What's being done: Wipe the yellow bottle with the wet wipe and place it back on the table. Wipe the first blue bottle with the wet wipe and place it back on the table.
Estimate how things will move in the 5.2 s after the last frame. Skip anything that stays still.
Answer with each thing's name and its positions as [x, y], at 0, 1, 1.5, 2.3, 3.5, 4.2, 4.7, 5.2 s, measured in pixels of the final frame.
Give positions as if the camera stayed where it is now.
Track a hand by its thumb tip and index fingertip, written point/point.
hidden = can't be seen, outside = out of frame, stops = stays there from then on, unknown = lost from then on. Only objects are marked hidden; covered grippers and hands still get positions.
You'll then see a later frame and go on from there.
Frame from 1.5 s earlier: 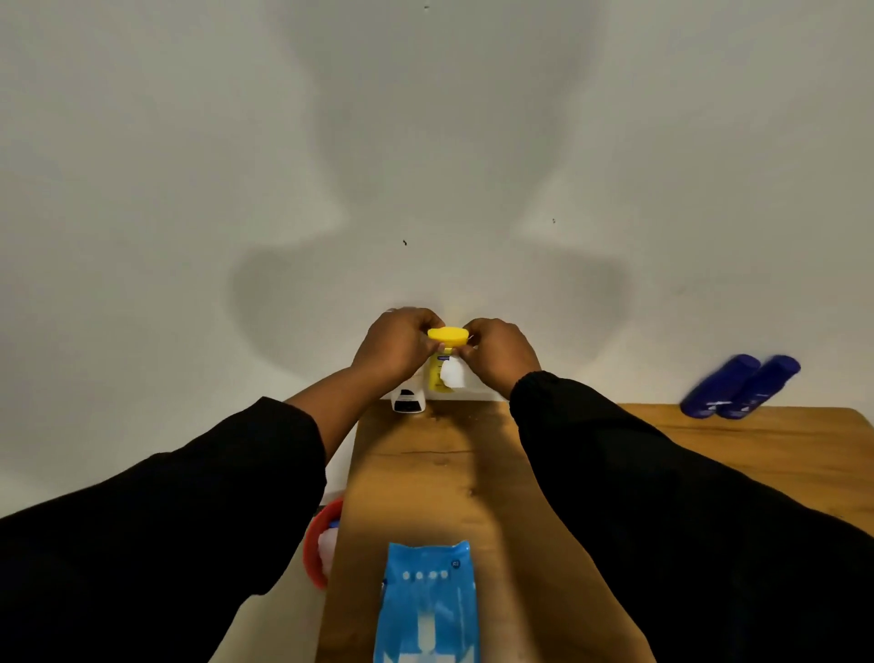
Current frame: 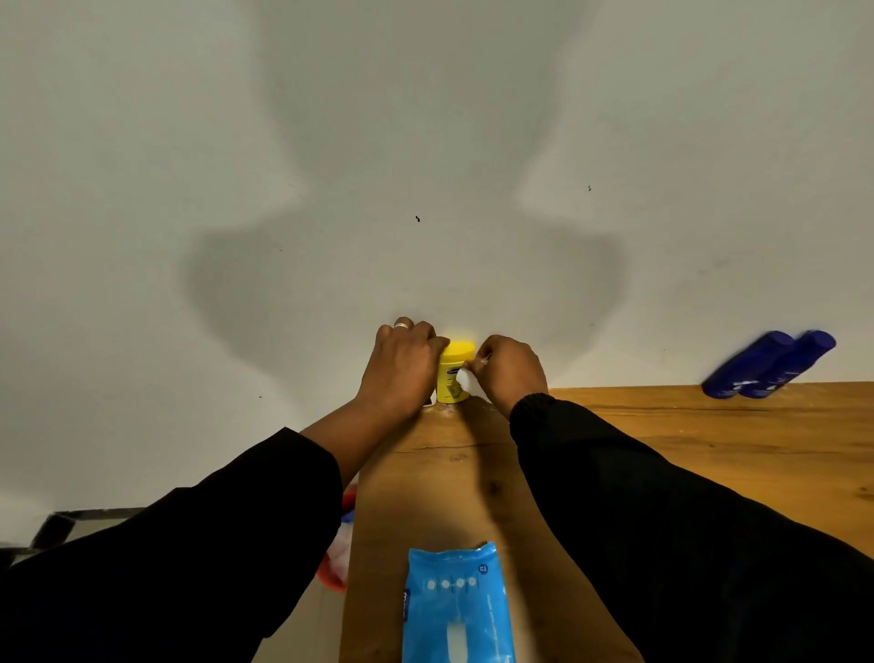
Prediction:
white wet wipe: [466, 380] [707, 415] outside outside outside [873, 365] outside outside
blue lotion bottle: [746, 365] [746, 365] [752, 357] [704, 392] [694, 408] [721, 437] [703, 412] [721, 400]
left hand: [427, 372]/[439, 343] [741, 401]/[681, 379] [825, 385]/[813, 333] [747, 398]/[745, 378] [812, 446]/[823, 371] outside [830, 430]/outside outside
right hand: [471, 355]/[482, 358] [726, 392]/[712, 390] outside outside outside outside outside/[873, 400] outside

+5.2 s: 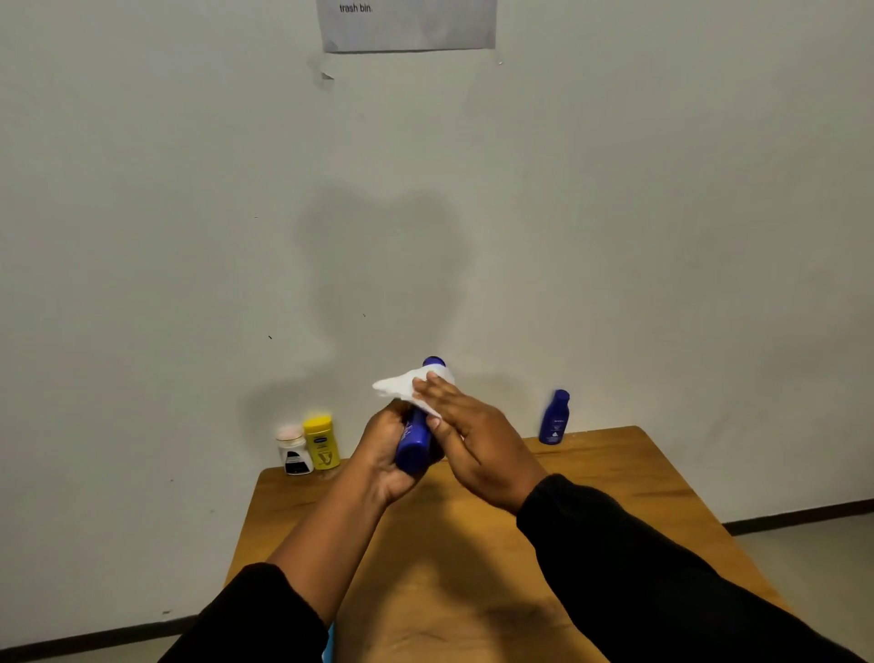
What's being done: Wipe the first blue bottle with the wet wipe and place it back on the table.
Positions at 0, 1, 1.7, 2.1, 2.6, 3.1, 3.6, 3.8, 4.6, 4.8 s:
white wet wipe: [414, 385] [490, 363] [471, 347] [506, 365] [512, 380] [501, 371] [447, 379] [450, 361] [454, 318] [479, 319]
blue lotion bottle: [422, 421] [445, 367] [436, 372] [443, 365] [458, 367] [448, 366] [423, 356] [429, 379] [455, 396] [444, 378]
left hand: [427, 388]/[446, 394] [447, 362]/[443, 353] [452, 368]/[447, 368] [458, 366]/[446, 353] [475, 374]/[464, 350] [454, 369]/[444, 348] [422, 340]/[451, 361] [422, 354]/[448, 361] [465, 366]/[467, 362] [441, 350]/[459, 368]
right hand: [433, 417]/[415, 383] [499, 358]/[481, 358] [486, 364]/[493, 338] [512, 364]/[503, 359] [505, 372]/[495, 372] [513, 358]/[496, 363] [423, 413]/[414, 386] [432, 397]/[418, 365] [462, 329]/[448, 321] [491, 305]/[480, 295]

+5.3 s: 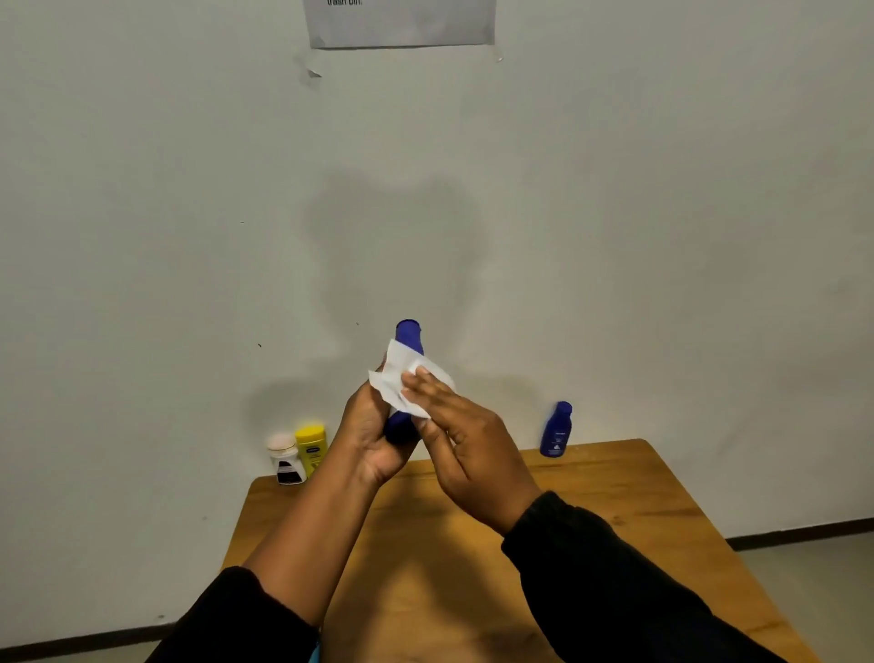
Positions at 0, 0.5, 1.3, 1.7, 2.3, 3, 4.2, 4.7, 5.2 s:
white wet wipe: [403, 376] [397, 374] [460, 343] [447, 342] [520, 419] [559, 491] [541, 460] [539, 458] [549, 458]
blue lotion bottle: [404, 383] [409, 391] [436, 386] [422, 379] [476, 381] [537, 407] [531, 422] [529, 420] [534, 428]
left hand: [410, 362]/[430, 367] [413, 363]/[434, 366] [433, 357]/[450, 367] [421, 353]/[438, 361] [470, 379]/[457, 353] [533, 409]/[518, 389] [520, 427]/[514, 420] [514, 426]/[511, 424] [509, 427]/[507, 424]
right hand: [421, 417]/[404, 380] [418, 407]/[401, 371] [455, 358]/[450, 352] [441, 366]/[438, 335] [520, 399]/[525, 411] [554, 459]/[546, 466] [537, 409]/[538, 429] [537, 407]/[535, 429] [552, 404]/[548, 430]

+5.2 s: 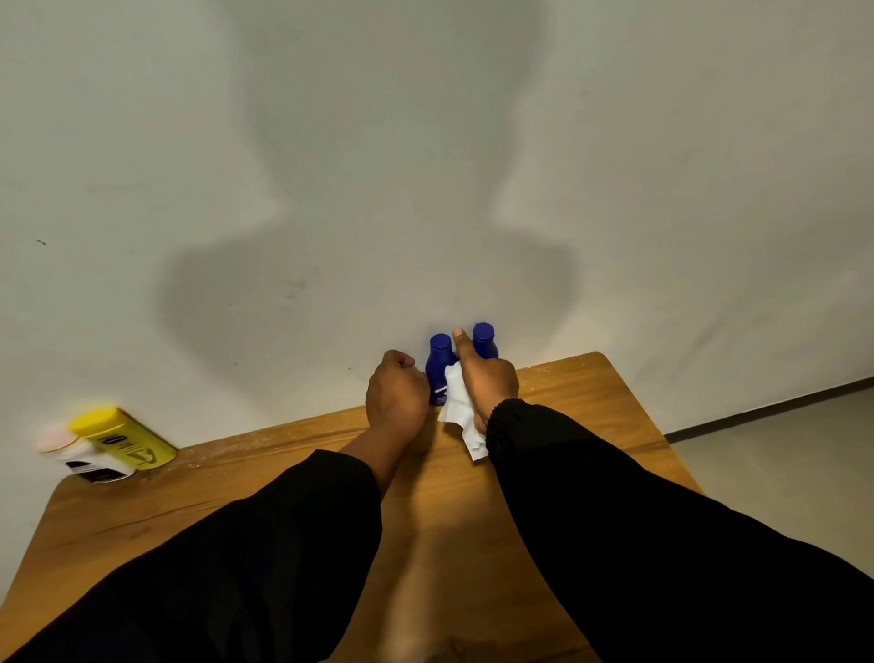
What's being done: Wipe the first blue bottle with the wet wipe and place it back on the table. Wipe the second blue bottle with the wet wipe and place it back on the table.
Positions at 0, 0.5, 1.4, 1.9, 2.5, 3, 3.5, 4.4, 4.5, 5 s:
white wet wipe: [462, 409] [484, 370] [486, 373] [494, 375] [522, 366] [387, 503] outside outside outside outside
blue lotion bottle: [485, 343] [475, 353] [473, 357] [478, 361] [491, 379] [355, 445] [172, 511] [153, 481] [158, 477] [131, 440]
left hand: [408, 368]/[408, 363] [442, 348]/[437, 325] [440, 349]/[439, 331] [436, 350]/[417, 329] [494, 406]/[463, 365] [361, 458]/[353, 432] [77, 579]/[71, 507] outside/[40, 487] outside/[29, 488] outside
right hand: [463, 331]/[463, 366] [466, 329]/[492, 325] [475, 331]/[493, 323] [483, 333]/[501, 327] [495, 353]/[519, 346] [333, 407]/[347, 434] outside/[93, 634] outside outside outside

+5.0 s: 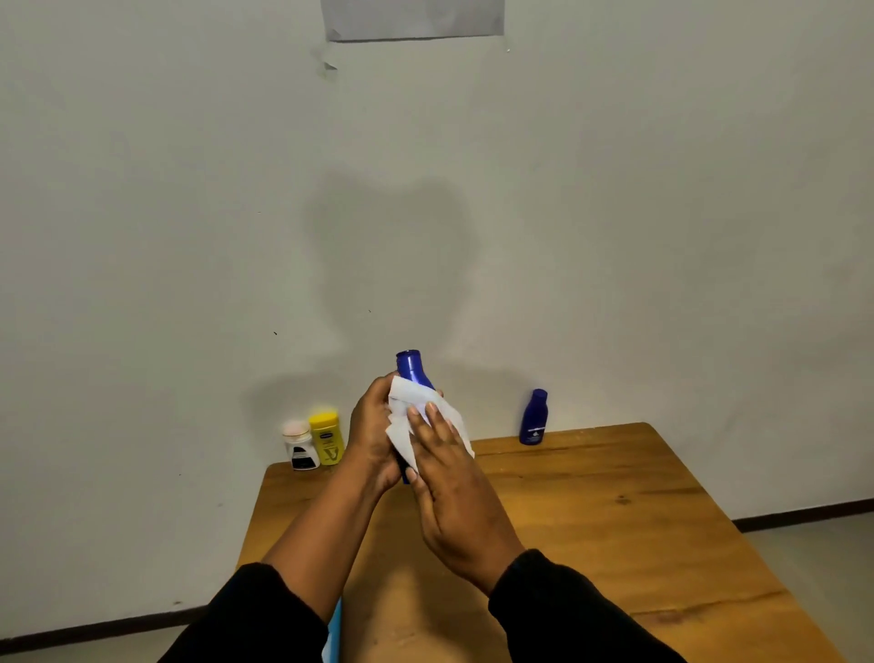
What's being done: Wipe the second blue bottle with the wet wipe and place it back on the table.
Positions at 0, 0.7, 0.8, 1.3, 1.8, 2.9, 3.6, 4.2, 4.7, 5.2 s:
white wet wipe: [421, 416] [424, 361] [429, 343] [449, 427] [418, 344] [437, 357] [424, 371] [422, 368] [437, 451] [471, 335]
blue lotion bottle: [412, 410] [416, 396] [425, 398] [393, 397] [414, 384] [416, 394] [417, 390] [420, 401] [414, 376] [429, 380]
left hand: [400, 382]/[428, 387] [416, 347]/[434, 364] [428, 344]/[445, 359] [390, 351]/[400, 370] [419, 357]/[442, 351] [406, 369]/[429, 374] [419, 355]/[439, 364] [430, 347]/[448, 372] [390, 338]/[412, 347] [448, 386]/[438, 362]
right hand: [410, 466]/[414, 409] [423, 394]/[432, 351] [429, 370]/[435, 333] [463, 408]/[448, 408] [420, 379]/[420, 336] [436, 404]/[446, 351] [434, 392]/[434, 358] [429, 393]/[431, 356] [457, 406]/[441, 404] [476, 339]/[454, 341]

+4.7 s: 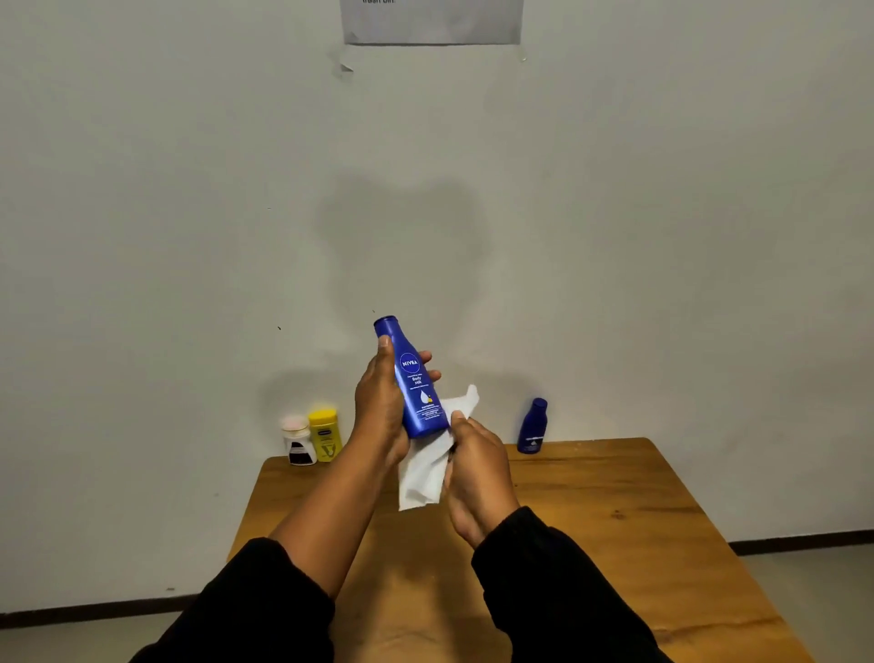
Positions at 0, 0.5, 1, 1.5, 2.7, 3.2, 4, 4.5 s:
white wet wipe: [432, 455] [470, 342] [435, 341] [461, 336] [574, 485] [582, 432] hidden hidden
blue lotion bottle: [533, 427] [533, 427] [533, 427] [533, 427] [533, 427] [539, 423] [550, 418] [550, 417]
blue lotion bottle: [412, 379] [427, 384] [433, 388] [443, 397] [529, 417] [572, 413] [567, 422] [560, 422]
left hand: [390, 340]/[412, 350] [446, 391]/[438, 367] [451, 389]/[454, 363] [449, 372]/[448, 355] [532, 410]/[511, 390] [579, 420]/[564, 401] [540, 438]/[542, 400] [541, 434]/[541, 401]
right hand: [453, 411]/[438, 409] [475, 346]/[453, 347] [450, 367]/[450, 333] [467, 359]/[448, 360] [579, 457]/[562, 451] [573, 429]/[581, 419] [555, 425]/[573, 422] [550, 428]/[569, 424]

